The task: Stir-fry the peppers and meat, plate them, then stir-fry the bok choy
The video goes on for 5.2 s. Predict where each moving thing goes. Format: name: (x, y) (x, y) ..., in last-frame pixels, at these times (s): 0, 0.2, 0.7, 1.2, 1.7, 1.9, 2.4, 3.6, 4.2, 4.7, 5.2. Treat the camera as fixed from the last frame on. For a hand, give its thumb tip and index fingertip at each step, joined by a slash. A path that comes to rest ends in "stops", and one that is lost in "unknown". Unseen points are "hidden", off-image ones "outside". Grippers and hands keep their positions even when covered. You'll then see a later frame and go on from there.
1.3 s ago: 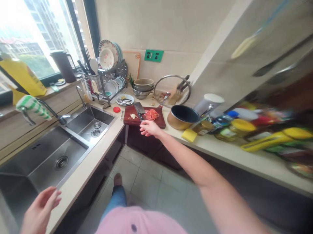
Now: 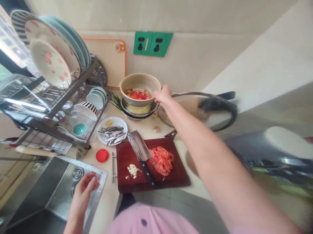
beige plastic colander: (140, 89) (176, 115) outside hidden hidden hidden hidden hidden hidden hidden hidden
sliced red and green peppers: (138, 94) (175, 122) hidden hidden hidden hidden hidden hidden hidden hidden hidden
left hand: (99, 177)/(96, 175) (113, 173)/(109, 159) outside unknown

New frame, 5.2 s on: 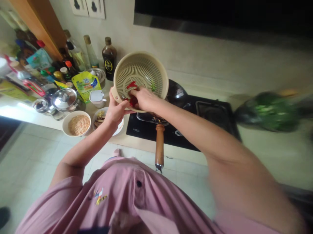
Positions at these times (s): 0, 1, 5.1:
beige plastic colander: (141, 81) (124, 81) outside
sliced red and green peppers: (160, 95) (160, 95) (169, 110)
metal spatula with wooden handle: (179, 116) (179, 116) (187, 93)
left hand: (132, 104)/(118, 86) (112, 101)/(108, 91) (167, 149)/(160, 145)
right hand: (133, 106)/(131, 96) (171, 73)/(172, 69) (199, 94)/(195, 93)

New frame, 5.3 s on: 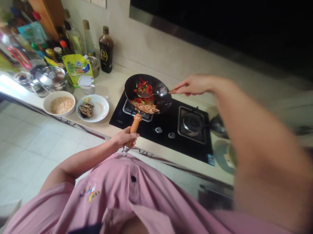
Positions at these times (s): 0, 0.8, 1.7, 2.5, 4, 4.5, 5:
sliced red and green peppers: (143, 90) (141, 94) (139, 97) (141, 94) (139, 96) (141, 97) (143, 98)
metal spatula with wooden handle: (169, 92) (171, 91) (176, 94) (163, 93) (171, 88) (166, 90) (160, 93)
right hand: (178, 92)/(176, 90) (183, 89)/(180, 87) (190, 87)/(187, 88) (177, 91)/(175, 91) (180, 88)/(182, 83) unknown

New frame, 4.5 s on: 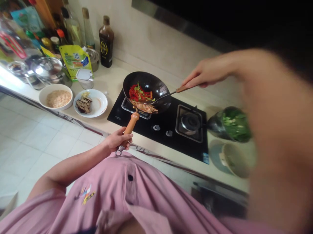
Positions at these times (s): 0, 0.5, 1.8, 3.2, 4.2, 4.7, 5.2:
metal spatula with wooden handle: (166, 88) (160, 90) (158, 105) stops
small white seasoning spoon: hidden hidden hidden (90, 75) (92, 69) (153, 84) (155, 86)
white seasoning container lid: (84, 75) (84, 75) (84, 75) (72, 61) (74, 60) (76, 60) (79, 60)
left hand: (136, 135)/(131, 132) (135, 135)/(131, 132) (90, 87)/(84, 69) (82, 75)/(84, 69) (81, 74)/(84, 67) unknown

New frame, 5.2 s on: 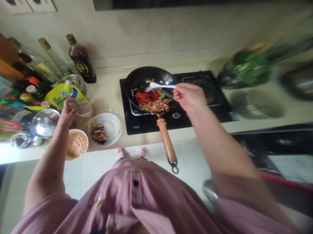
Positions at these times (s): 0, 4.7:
metal spatula with wooden handle: (170, 96) (175, 99)
white seasoning container lid: (75, 107) (85, 109)
left hand: (78, 110)/(73, 103) (121, 117)/(118, 107)
right hand: (175, 88)/(176, 87) (184, 112)/(186, 106)

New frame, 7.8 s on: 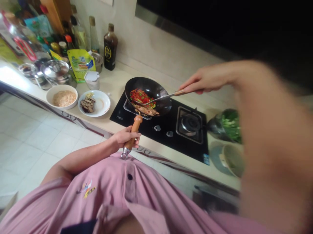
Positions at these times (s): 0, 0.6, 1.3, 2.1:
metal spatula with wooden handle: hidden (182, 95) (174, 97) (166, 88)

